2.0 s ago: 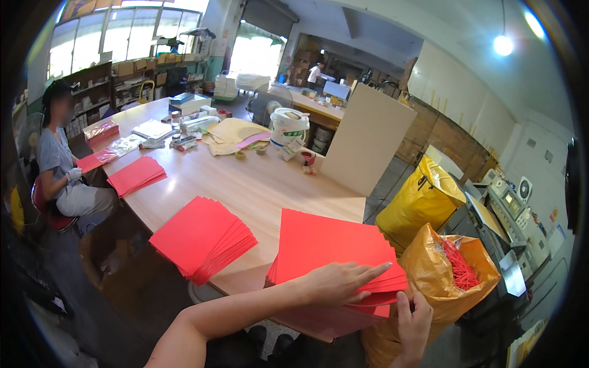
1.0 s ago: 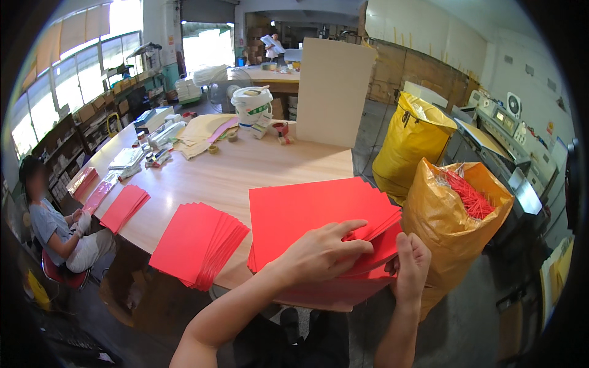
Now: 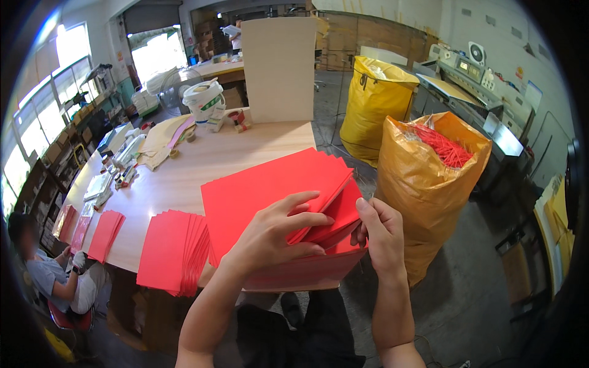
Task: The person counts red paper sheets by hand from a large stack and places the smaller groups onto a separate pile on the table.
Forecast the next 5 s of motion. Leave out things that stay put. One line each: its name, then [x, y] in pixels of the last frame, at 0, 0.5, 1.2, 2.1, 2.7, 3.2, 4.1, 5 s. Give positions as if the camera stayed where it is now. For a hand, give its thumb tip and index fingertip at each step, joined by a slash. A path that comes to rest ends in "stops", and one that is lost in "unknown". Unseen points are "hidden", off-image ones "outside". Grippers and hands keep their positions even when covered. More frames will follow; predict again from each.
bunch of red paper sheets: [271, 198] [269, 198] [273, 196] [278, 199] [282, 223] [146, 231] [170, 249] [170, 250]
left hand: [318, 251]/[327, 220] [313, 234]/[327, 217] [317, 251]/[327, 222] [208, 253]/[208, 240] [235, 274]/[248, 259] [141, 288]/[144, 276] [157, 285]/[165, 283] [309, 231]/[312, 222]
right hand: [362, 198]/[362, 226] [357, 202]/[361, 228] [359, 232]/[363, 236] [307, 262]/[315, 240] [308, 262]/[319, 242] [323, 256]/[329, 233] [331, 258]/[334, 236] [369, 237]/[384, 246]

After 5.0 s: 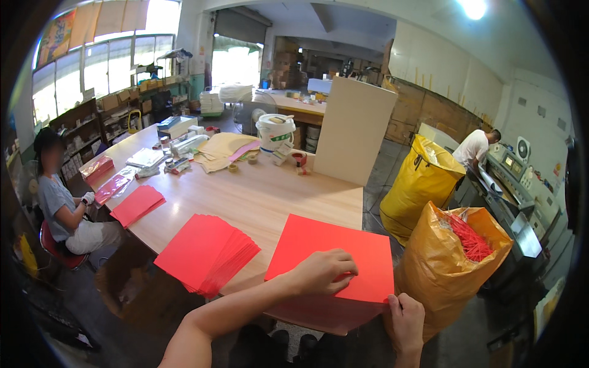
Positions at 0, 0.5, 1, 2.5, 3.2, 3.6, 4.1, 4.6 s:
left hand: [349, 279]/[354, 273] [342, 279]/[352, 269] [346, 300]/[358, 276] [345, 298]/[375, 275] [353, 290]/[370, 259] [354, 277]/[371, 269] [351, 300]/[364, 277] [350, 281]/[365, 273]
right hand: [390, 297]/[399, 309] [392, 270]/[391, 290] [398, 268]/[395, 286] [348, 310]/[351, 292] [388, 301]/[396, 309] [399, 270]/[398, 291] [403, 267]/[401, 288] [397, 266]/[393, 286]

